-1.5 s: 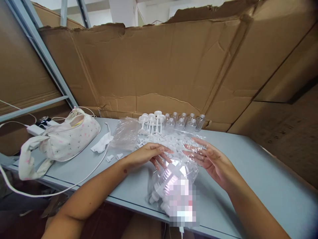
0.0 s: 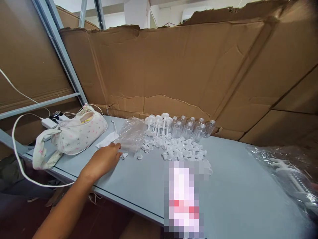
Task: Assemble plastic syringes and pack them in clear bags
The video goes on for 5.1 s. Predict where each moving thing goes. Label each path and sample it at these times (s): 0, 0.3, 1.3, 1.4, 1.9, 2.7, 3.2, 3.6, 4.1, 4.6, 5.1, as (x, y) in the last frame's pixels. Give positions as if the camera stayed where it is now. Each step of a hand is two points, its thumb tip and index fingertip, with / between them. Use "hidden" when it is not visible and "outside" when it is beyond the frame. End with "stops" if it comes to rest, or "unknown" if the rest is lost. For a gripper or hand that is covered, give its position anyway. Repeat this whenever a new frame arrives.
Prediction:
clear bag of assembled syringes: (286, 167) (285, 178) (297, 180) stops
clear ribbed syringe barrel: (200, 133) (200, 133) (206, 129) (212, 128) (238, 140) (241, 148) (237, 148) (213, 162) (201, 163) (202, 163) (206, 167)
white syringe nozzle cap: (116, 156) (116, 156) (116, 156) (118, 155) (129, 152) (158, 162) (166, 155) (176, 147) (174, 154) (176, 157) (177, 158)
small white plastic cap: (124, 156) (127, 156) (156, 158) (156, 159) (156, 159) hidden hidden hidden hidden hidden hidden
left hand: (121, 153)/(121, 151) (131, 160)/(128, 154) (153, 161)/(154, 159) (144, 159)/(142, 158) (128, 156)/(128, 152) (153, 163)/(156, 159) (165, 152)/(166, 149) (174, 147)/(173, 144) (178, 157)/(172, 152) (177, 156)/(176, 159) (175, 162)/(179, 156)

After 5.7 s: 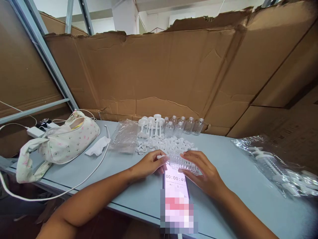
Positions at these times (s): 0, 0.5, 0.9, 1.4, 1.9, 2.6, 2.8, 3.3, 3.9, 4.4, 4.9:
clear ribbed syringe barrel: (184, 164) (182, 169) (183, 164) (181, 162) (183, 160) (183, 160) (184, 162) (182, 164) (183, 171) (182, 165) (188, 172)
white syringe nozzle cap: (163, 158) (164, 165) (162, 161) (163, 161) hidden hidden hidden hidden hidden hidden hidden
left hand: (170, 157)/(167, 161) (169, 174)/(169, 165) (168, 169)/(166, 162) (165, 166)/(166, 161) (164, 161)/(164, 154) (163, 159)/(163, 152) (164, 164)/(165, 161) (165, 164)/(167, 158) (169, 176)/(165, 171) (168, 168)/(168, 159) (167, 170)/(165, 167)
right hand: (182, 169)/(181, 158) (186, 173)/(179, 167) (183, 170)/(182, 156) (187, 167)/(181, 160) (199, 163)/(185, 154) (187, 167)/(192, 168) (190, 172)/(188, 151) (195, 158)/(191, 169) (198, 168)/(189, 167) (196, 162)/(188, 159) (190, 175)/(191, 168)

